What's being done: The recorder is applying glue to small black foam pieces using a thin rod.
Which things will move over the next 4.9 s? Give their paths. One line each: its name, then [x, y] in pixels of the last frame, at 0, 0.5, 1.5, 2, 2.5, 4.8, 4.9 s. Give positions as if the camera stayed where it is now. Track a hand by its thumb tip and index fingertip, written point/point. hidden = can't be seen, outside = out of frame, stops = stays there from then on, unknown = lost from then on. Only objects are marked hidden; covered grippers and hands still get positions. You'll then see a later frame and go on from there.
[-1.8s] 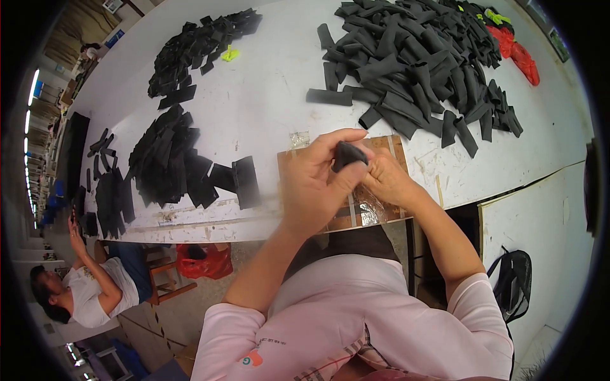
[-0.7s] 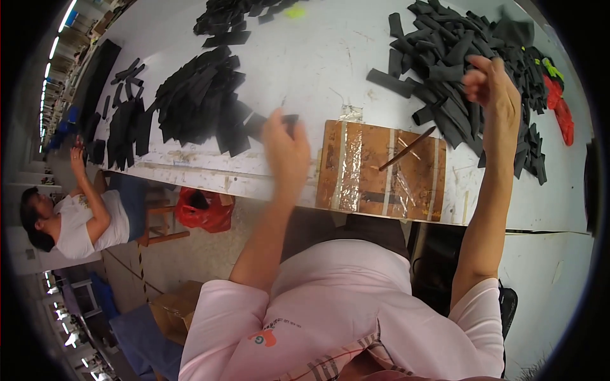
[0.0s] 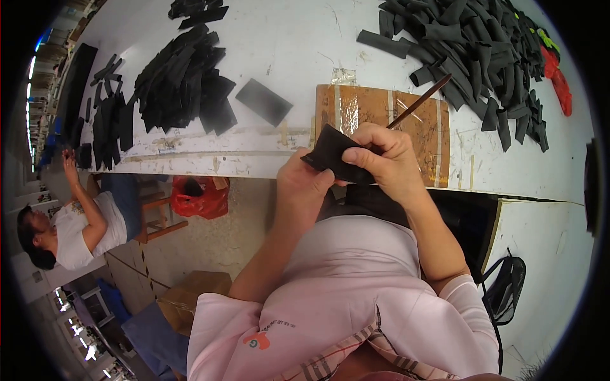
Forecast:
black fabric sleeve piece: [338, 155] [346, 188] [322, 158] [331, 173] [396, 173] [411, 95] [412, 87]
left hand: [331, 172]/[325, 153] [328, 172]/[334, 166] [324, 167]/[320, 155] [324, 180]/[327, 154] [386, 156]/[381, 143] [397, 103]/[396, 92] [423, 99]/[425, 85]
right hand: [346, 155]/[349, 150] [355, 175]/[358, 175] [338, 166]/[339, 168] [349, 163]/[346, 166] [397, 152]/[402, 158] [405, 120]/[412, 117] [404, 117]/[410, 117]

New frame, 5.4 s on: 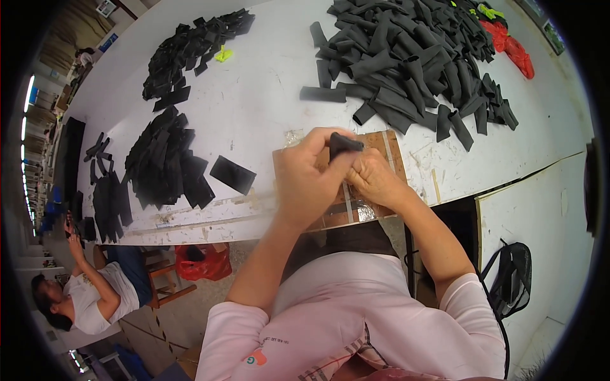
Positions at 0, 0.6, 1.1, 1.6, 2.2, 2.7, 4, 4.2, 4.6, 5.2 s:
black fabric sleeve piece: [345, 145] [341, 156] [329, 158] hidden hidden hidden hidden hidden hidden hidden
black fabric sleeve piece: [233, 174] [233, 174] [233, 174] [238, 171] [307, 207] [306, 202] [304, 189] [328, 220] [324, 199] [337, 148]
left hand: [353, 152]/[347, 144] [331, 147]/[331, 129] [300, 156]/[304, 149] [227, 170]/[223, 172] [274, 204]/[271, 201] [288, 210]/[291, 214] [286, 214]/[280, 201] [308, 228]/[304, 202] [306, 206]/[302, 193] [312, 148]/[322, 133]
right hand: [337, 167]/[343, 167] [337, 169]/[340, 164] [334, 177]/[345, 180] [340, 182]/[339, 184] [301, 202]/[309, 199] [320, 207]/[321, 205] [306, 212]/[306, 216] [317, 199]/[318, 205] [329, 199]/[332, 205] [345, 138]/[344, 153]

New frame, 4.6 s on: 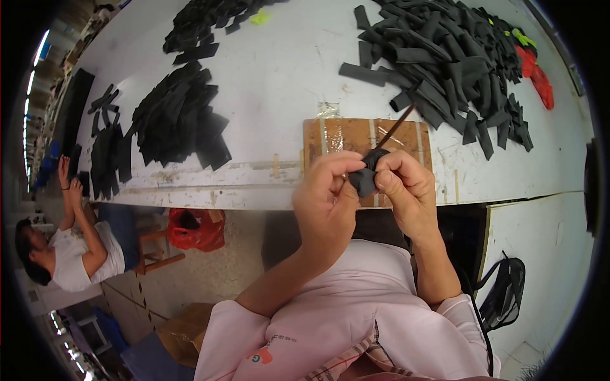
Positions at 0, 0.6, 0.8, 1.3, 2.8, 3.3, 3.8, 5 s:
black fabric sleeve piece: [368, 173] [395, 124] [428, 134] [380, 118] [410, 128] [383, 124] [482, 20] hidden
left hand: [352, 177]/[352, 162] [367, 119]/[380, 106] [401, 132]/[407, 117] [349, 114]/[367, 111] [404, 131]/[411, 118] [357, 115]/[365, 107] [301, 116]/[295, 108] [220, 99]/[218, 96]
right hand: [380, 173]/[379, 180] [400, 117]/[393, 132] [405, 106]/[395, 118] [381, 114]/[384, 130] [386, 147]/[381, 143] [381, 149]/[383, 146] [480, 36]/[444, 35] [408, 127]/[407, 131]

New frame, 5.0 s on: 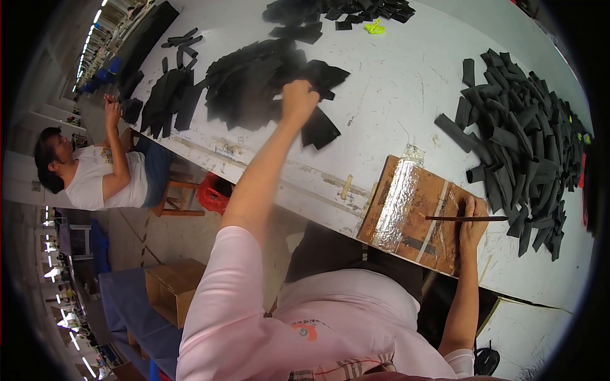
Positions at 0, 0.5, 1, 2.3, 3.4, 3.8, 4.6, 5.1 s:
bunch of black fabric pieces: [315, 81] [384, 129] stops
black fabric sleeve piece: hidden hidden hidden [356, 137] [413, 245] [413, 243] [395, 233] [396, 218]
left hand: [312, 93]/[310, 89] [378, 165]/[382, 154] [346, 181]/[339, 172] [352, 139]/[354, 138] [382, 244]/[390, 240] [386, 244]/[392, 244] [382, 239]/[381, 235] [390, 233]/[388, 228]
right hand: [472, 198]/[468, 201] [473, 199]/[469, 202] [473, 195]/[469, 199] [401, 232]/[399, 238] [419, 239]/[409, 232] [421, 236]/[410, 232] [405, 242]/[408, 252] [402, 244]/[405, 238]

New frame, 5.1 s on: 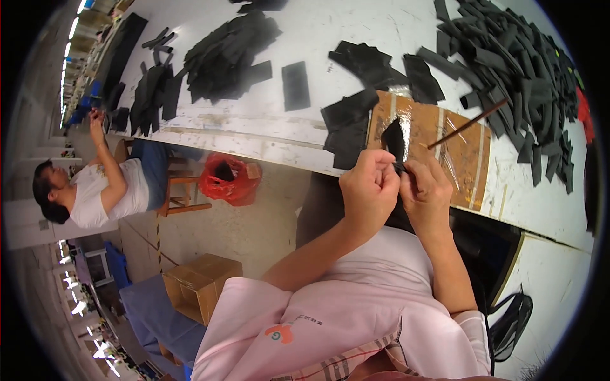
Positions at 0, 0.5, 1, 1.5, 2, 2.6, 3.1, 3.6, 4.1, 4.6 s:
black fabric sleeve piece: [394, 145] [401, 162] [420, 169] [497, 122] [459, 113] [481, 114] [459, 111] [472, 115] [550, 56] hidden
black fabric sleeve piece: [295, 86] [295, 86] [295, 86] [295, 86] [295, 86] [295, 86] [295, 86] [295, 86] [292, 72] [409, 143]
left hand: [392, 163]/[389, 157] [395, 158]/[396, 146] [420, 183]/[424, 162] [481, 96]/[489, 86] [452, 113]/[459, 96] [480, 108]/[485, 92] [463, 109]/[461, 90] [487, 106]/[488, 96] [307, 74]/[277, 66] [409, 150]/[404, 130]
right hand: [408, 174]/[409, 165] [417, 164]/[417, 175] [440, 168]/[438, 174] [521, 102]/[508, 122] [457, 113]/[452, 128] [463, 133]/[481, 126] [462, 133]/[465, 125] [464, 131]/[461, 127] [536, 69]/[514, 86] [424, 139]/[429, 137]

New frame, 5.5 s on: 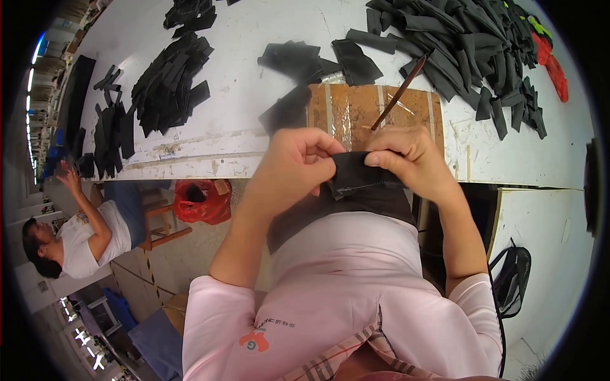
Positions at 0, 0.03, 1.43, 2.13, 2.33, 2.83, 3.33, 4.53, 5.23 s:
black fabric sleeve piece: [360, 174] [358, 171] [378, 186] [404, 68] [389, 71] [430, 87] [390, 91] [405, 88] [410, 87]
left hand: [338, 164]/[343, 157] [339, 167]/[344, 159] [373, 197]/[392, 156] [368, 55]/[391, 47] [359, 70]/[372, 60] [390, 77]/[399, 55] [362, 91]/[376, 81] [422, 97]/[420, 71] [404, 71]/[410, 65]
right hand: [368, 165]/[369, 160] [366, 168]/[367, 159] [386, 149]/[381, 158] [410, 61]/[411, 90] [399, 63]/[400, 90] [406, 55]/[402, 79] [389, 81]/[390, 104] [390, 115]/[395, 119] [392, 113]/[394, 116]

